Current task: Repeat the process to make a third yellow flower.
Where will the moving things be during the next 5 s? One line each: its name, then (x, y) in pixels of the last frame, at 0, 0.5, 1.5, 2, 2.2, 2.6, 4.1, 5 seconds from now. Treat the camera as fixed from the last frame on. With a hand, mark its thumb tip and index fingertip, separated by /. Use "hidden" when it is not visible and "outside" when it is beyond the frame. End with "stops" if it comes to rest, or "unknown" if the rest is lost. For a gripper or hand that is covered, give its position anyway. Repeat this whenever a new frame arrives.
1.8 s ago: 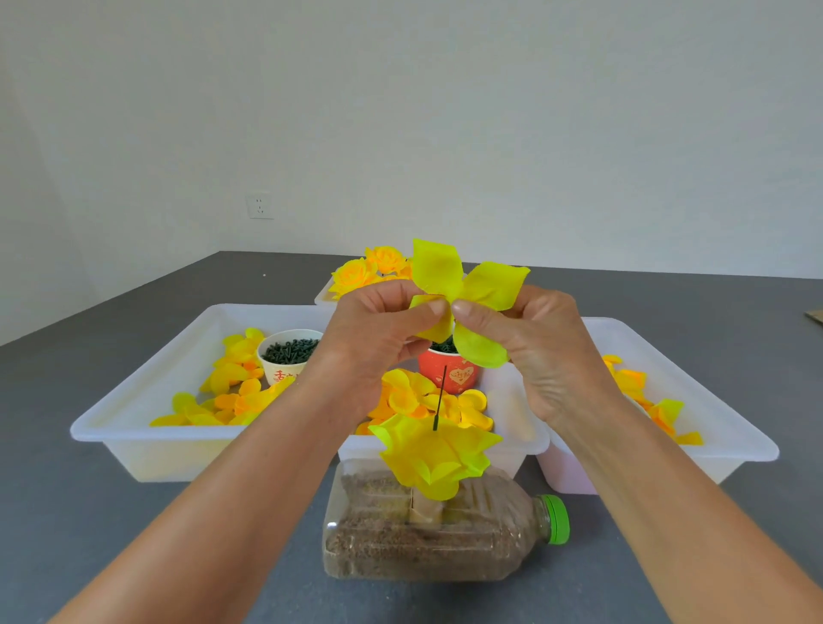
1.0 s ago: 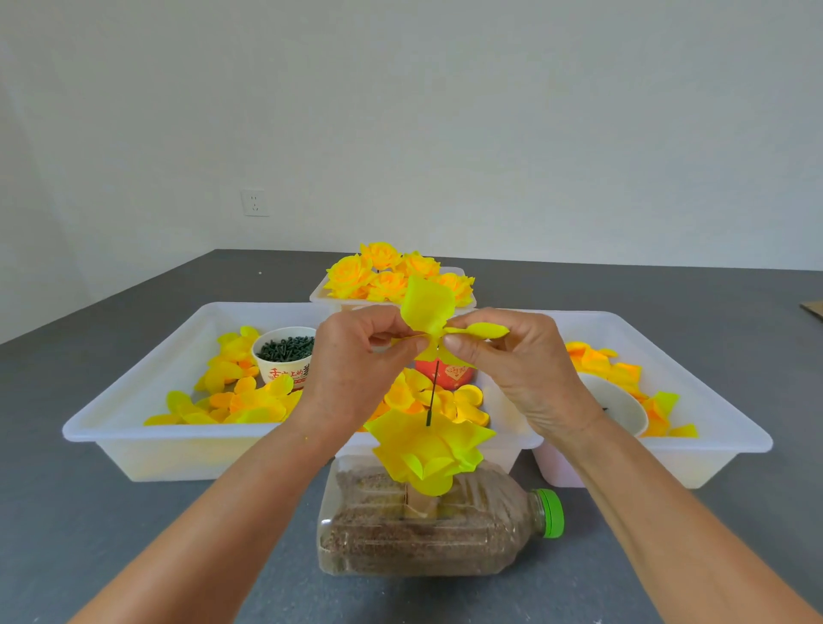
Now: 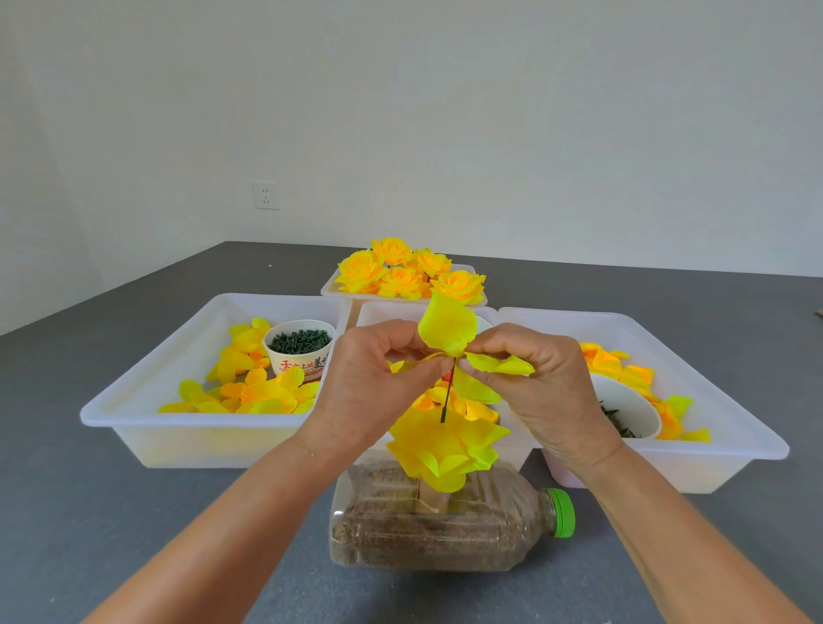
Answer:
yellow fabric petal layer: (460, 345) (457, 348) (459, 380) (455, 372) (464, 346) (459, 353) (450, 398) (448, 414)
left hand: (451, 356)/(460, 340) (447, 355)/(456, 339) (424, 363)/(442, 358) (443, 357)/(451, 350) (446, 338)/(459, 331) (443, 355)/(453, 341) (433, 375)/(442, 367) (427, 411)/(440, 404)
right hand: (457, 364)/(462, 345) (459, 362)/(458, 347) (467, 369)/(462, 346) (459, 364)/(457, 356) (463, 351)/(453, 332) (460, 362)/(453, 334) (471, 383)/(471, 379) (471, 405)/(464, 385)

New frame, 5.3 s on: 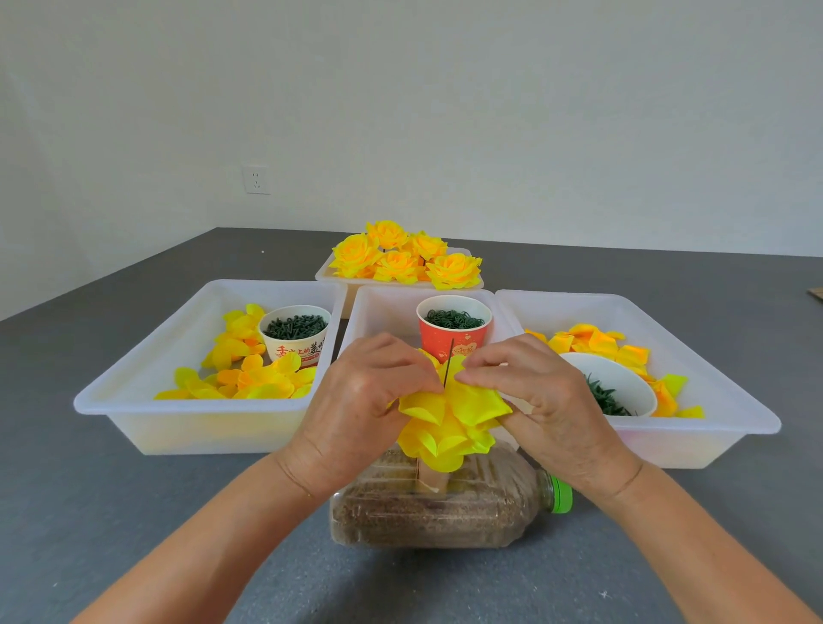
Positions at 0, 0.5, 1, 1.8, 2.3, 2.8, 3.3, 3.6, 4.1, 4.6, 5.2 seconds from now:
yellow fabric petal layer: (450, 398) (446, 403) (445, 407) (443, 414) (441, 422) (451, 421) (449, 419) (452, 418) (450, 419) stops
yellow fabric petal layer: hidden hidden hidden hidden hidden hidden (540, 321) (589, 298) (519, 331) (475, 336) (453, 331)
left hand: (426, 394)/(437, 388) (417, 392)/(435, 386) (424, 397)/(434, 399) (461, 392)/(453, 397) (459, 407)/(444, 412) (466, 407)/(447, 414) (462, 405)/(441, 415) (463, 405)/(444, 415) (462, 403)/(446, 414) (462, 400)/(448, 411) (461, 400)/(450, 408)
right hand: (485, 397)/(458, 373) (485, 408)/(458, 399) (483, 406)/(455, 410) (491, 427)/(457, 423) (483, 433)/(456, 427) (570, 344)/(571, 336) (562, 314)/(560, 316) (590, 284)/(598, 291) (517, 328)/(524, 308) (475, 338)/(484, 323) (453, 331)/(456, 320)

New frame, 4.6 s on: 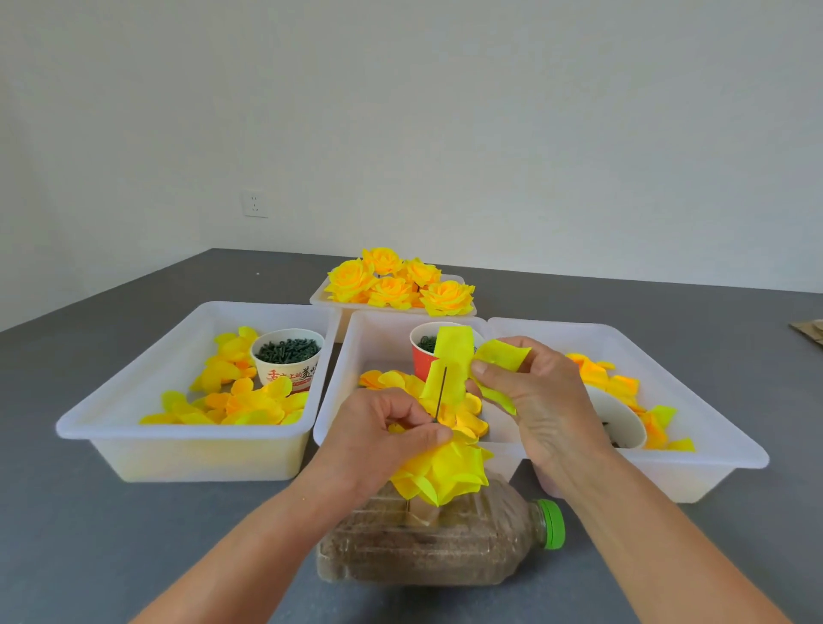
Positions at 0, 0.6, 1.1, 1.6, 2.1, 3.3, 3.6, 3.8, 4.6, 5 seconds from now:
yellow fabric petal layer: (468, 365) (447, 361) (444, 367) (447, 401) (430, 408) (419, 415) (419, 420) (420, 422) (426, 432) (432, 444)
left hand: (455, 430)/(441, 442) (453, 430)/(442, 438) (453, 429)/(443, 437) (452, 432)/(437, 449) (420, 435)/(433, 424) (391, 403)/(415, 364) (417, 399)/(418, 372) (413, 404)/(416, 382) (417, 413)/(435, 409) (444, 428)/(443, 431)
right hand: (468, 368)/(477, 352) (446, 360)/(449, 349) (446, 374)/(445, 361) (467, 394)/(435, 376) (477, 384)/(448, 387) (444, 437)/(431, 438) (449, 441)/(429, 437) (446, 440)/(431, 439) (441, 419)/(440, 448) (434, 436)/(436, 424)

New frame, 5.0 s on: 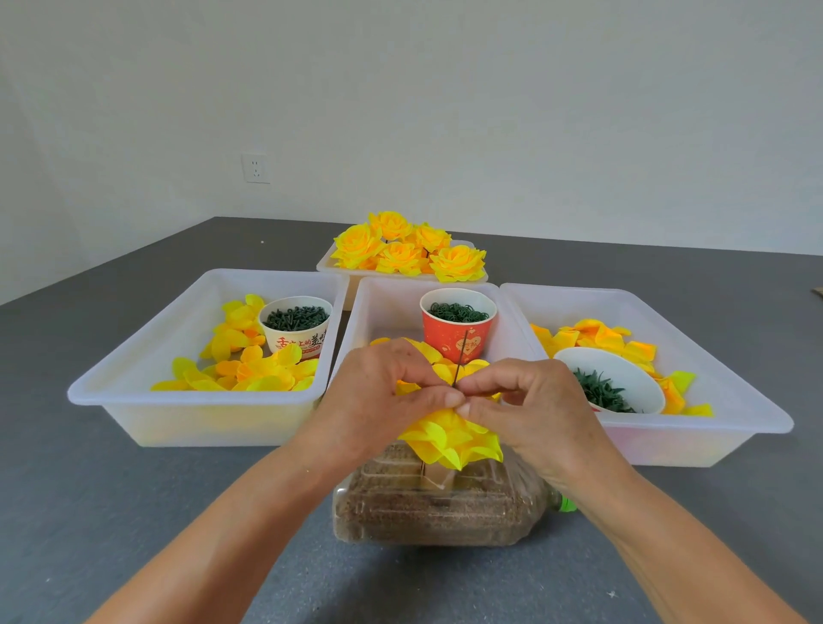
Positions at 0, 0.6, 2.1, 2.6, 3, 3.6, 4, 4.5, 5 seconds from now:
yellow fabric petal layer: (447, 409) (448, 413) (467, 415) (467, 417) (466, 416) (466, 417) (466, 417) (462, 414) (460, 414)
green star-shaped plastic calyx: hidden hidden hidden hidden hidden (598, 366) (615, 345) (495, 321) (458, 327)
right hand: (449, 401)/(451, 389) (446, 404)/(446, 406) (591, 391)/(590, 391) (592, 384)/(588, 391) (589, 385)/(585, 381) (613, 374)/(599, 359) (619, 356)/(608, 357) (493, 337)/(495, 315) (462, 332)/(456, 315)

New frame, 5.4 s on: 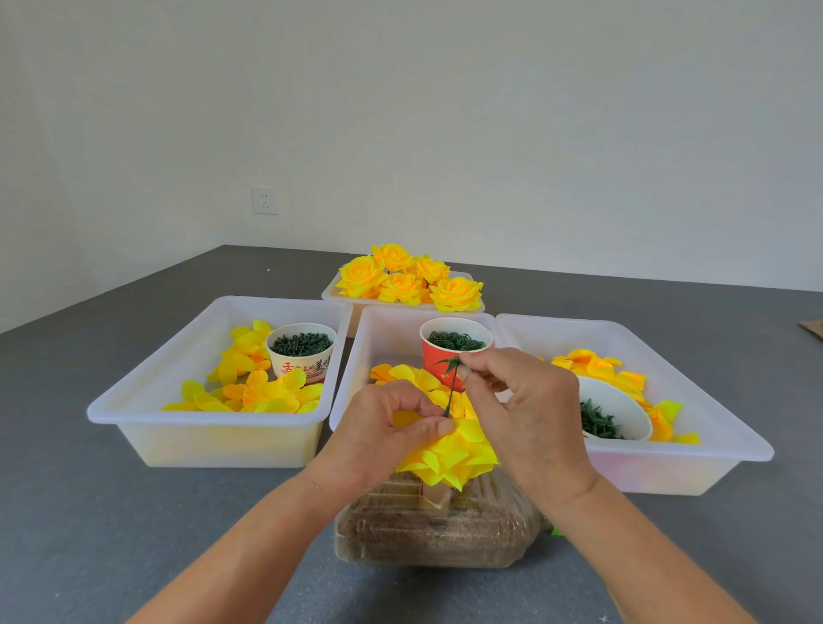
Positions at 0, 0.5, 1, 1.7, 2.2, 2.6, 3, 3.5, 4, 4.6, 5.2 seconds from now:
green star-shaped plastic calyx: (453, 363) (447, 410) (446, 412) (445, 419) (447, 413) (448, 421) (447, 422) (450, 418) (452, 414) (449, 422) (446, 425)
left hand: (453, 422)/(445, 426) (452, 424)/(446, 427) (450, 426)/(449, 419) (449, 438)/(433, 407) (438, 411)/(452, 394) (426, 416)/(430, 424) (428, 408)/(424, 429) (417, 408)/(423, 436) (418, 411)/(418, 435) (444, 409)/(452, 408) (426, 402)/(440, 403)
right hand: (464, 364)/(457, 362) (463, 395)/(468, 412) (439, 397)/(444, 395) (434, 409)/(444, 414) (445, 412)/(439, 404) (437, 410)/(441, 406) (436, 412)/(441, 414) (478, 429)/(479, 437) (512, 443)/(508, 452) (442, 411)/(446, 412) (459, 403)/(452, 406)

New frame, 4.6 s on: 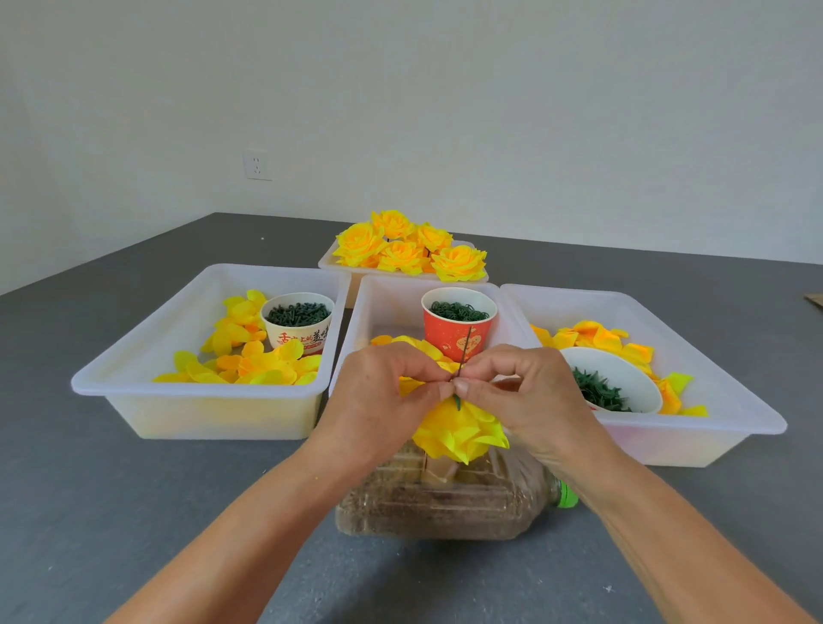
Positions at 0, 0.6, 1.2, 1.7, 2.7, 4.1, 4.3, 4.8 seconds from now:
yellow fabric petal layer: (457, 416) (457, 416) (457, 416) (457, 416) (457, 416) (450, 428) (439, 420) (439, 420)
left hand: (451, 381)/(459, 380) (431, 374)/(446, 374) (440, 389)/(449, 395) (431, 399)/(432, 408) (448, 408)/(446, 419) (448, 458)/(444, 384) (447, 411)/(437, 373) (475, 364)/(474, 360)
right hand: (448, 383)/(454, 384) (467, 375)/(459, 378) (441, 393)/(450, 400) (444, 395)/(448, 397) (450, 397)/(446, 390) (449, 456)/(456, 400) (469, 397)/(475, 381) (431, 373)/(443, 392)

